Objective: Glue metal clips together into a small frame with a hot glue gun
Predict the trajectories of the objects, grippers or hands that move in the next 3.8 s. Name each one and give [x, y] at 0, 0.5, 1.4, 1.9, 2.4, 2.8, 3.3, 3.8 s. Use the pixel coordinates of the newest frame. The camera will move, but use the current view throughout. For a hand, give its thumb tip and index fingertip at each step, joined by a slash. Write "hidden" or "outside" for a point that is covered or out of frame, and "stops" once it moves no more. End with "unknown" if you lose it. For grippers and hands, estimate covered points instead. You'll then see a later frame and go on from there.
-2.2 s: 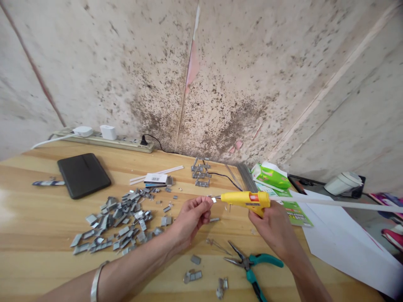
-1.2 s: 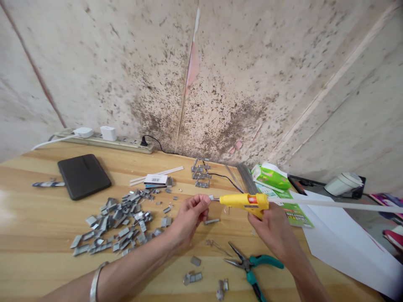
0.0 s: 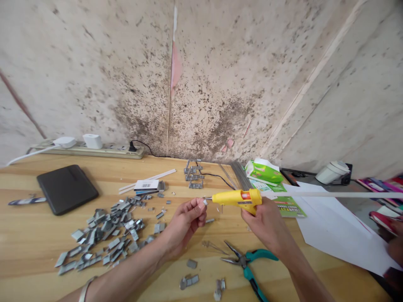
yellow hot glue gun: [241, 197] [242, 197] [241, 199] [241, 199] [249, 184] [238, 188] [235, 191] [237, 192]
right hand: [248, 208]/[247, 215] [248, 207]/[247, 214] [249, 210]/[249, 216] [246, 207]/[247, 212] [248, 196]/[250, 198] [240, 202]/[240, 199] [238, 201]/[240, 195] [240, 203]/[242, 195]

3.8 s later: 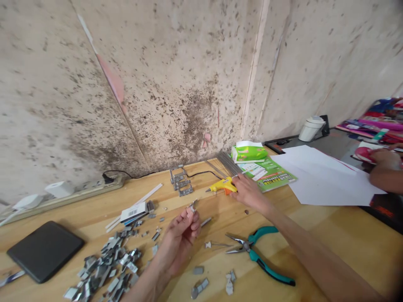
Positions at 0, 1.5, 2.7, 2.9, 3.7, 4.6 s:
small silver metal clip: [192, 208] [201, 211] [198, 213] [198, 214] [208, 202] [213, 215]
left hand: [196, 213]/[194, 216] [199, 217]/[201, 216] [198, 216]/[199, 219] [198, 216]/[199, 218] [199, 219]/[199, 217] [209, 220]/[208, 218]
right hand: [231, 193]/[231, 185] [201, 213]/[205, 215] [200, 213]/[201, 218] [199, 216]/[200, 218] [209, 203]/[209, 204] [217, 212]/[216, 216]

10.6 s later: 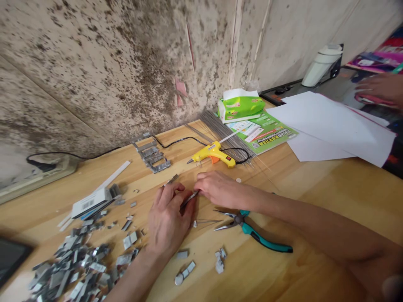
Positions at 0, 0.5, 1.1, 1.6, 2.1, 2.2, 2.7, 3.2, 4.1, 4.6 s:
left hand: [194, 197]/[193, 193] [146, 193]/[144, 185] [182, 204]/[186, 199] [185, 203]/[189, 202] [185, 203]/[190, 201] [185, 203]/[190, 201] [180, 204]/[184, 202] [234, 292]/outside [232, 269]/[218, 270] unknown
right hand: [200, 191]/[199, 195] [202, 187]/[196, 186] [197, 191]/[195, 193] [197, 193]/[194, 196] [197, 193]/[195, 197] [197, 193]/[195, 197] [196, 189]/[195, 191] [201, 201]/[203, 204] [221, 212]/[217, 215] [226, 218]/[219, 223]

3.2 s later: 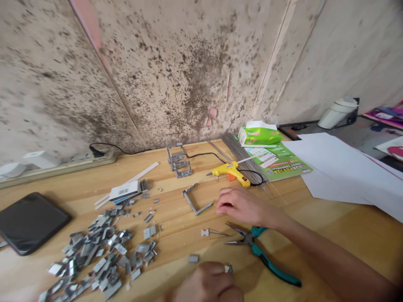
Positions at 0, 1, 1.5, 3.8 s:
left hand: [245, 296]/outside [239, 284]/[223, 284] unknown
right hand: [218, 210]/[219, 213] [233, 226]/[229, 228] [238, 232]/[230, 236] [213, 229]/[210, 234]

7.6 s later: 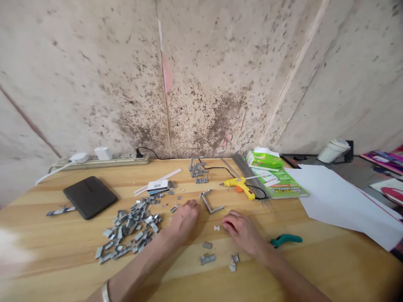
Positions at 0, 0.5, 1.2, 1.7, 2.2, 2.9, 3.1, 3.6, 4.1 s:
bow-shaped silver metal clip: [217, 228] [217, 228] [217, 228] [217, 228] [219, 223] [222, 216] [223, 215] [223, 215] [215, 219]
left hand: [194, 219]/[199, 220] [198, 217]/[200, 221] [199, 230]/[202, 238] [195, 245]/[197, 256] unknown
right hand: [227, 222]/[222, 226] [228, 222]/[224, 225] [228, 222]/[224, 224] [226, 223]/[222, 227] [219, 228]/[217, 232] [228, 215]/[223, 215] [229, 213]/[224, 212] [226, 214]/[226, 217] [235, 221]/[233, 224]

